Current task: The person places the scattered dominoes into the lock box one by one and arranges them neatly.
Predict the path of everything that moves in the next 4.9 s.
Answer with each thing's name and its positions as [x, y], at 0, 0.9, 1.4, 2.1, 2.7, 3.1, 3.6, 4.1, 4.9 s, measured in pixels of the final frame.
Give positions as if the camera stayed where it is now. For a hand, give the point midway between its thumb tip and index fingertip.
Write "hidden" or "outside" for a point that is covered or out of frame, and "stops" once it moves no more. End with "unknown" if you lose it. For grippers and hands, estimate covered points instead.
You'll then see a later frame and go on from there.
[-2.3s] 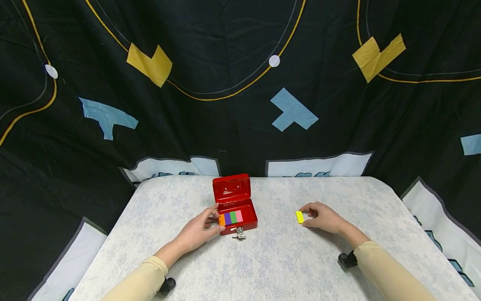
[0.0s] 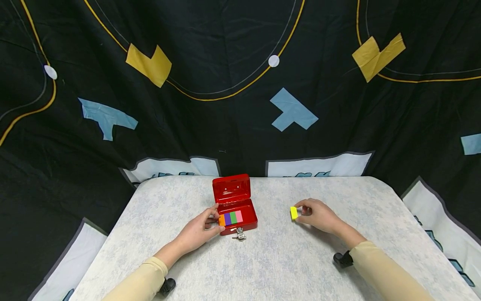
yellow domino: [294, 212] [283, 210] [275, 209] [265, 208] [257, 208] [253, 208] [249, 209] [247, 210] [245, 211]
right hand: [289, 212] [278, 210] [270, 209] [260, 208] [253, 208] [249, 208] [246, 208] [243, 209] [241, 210]

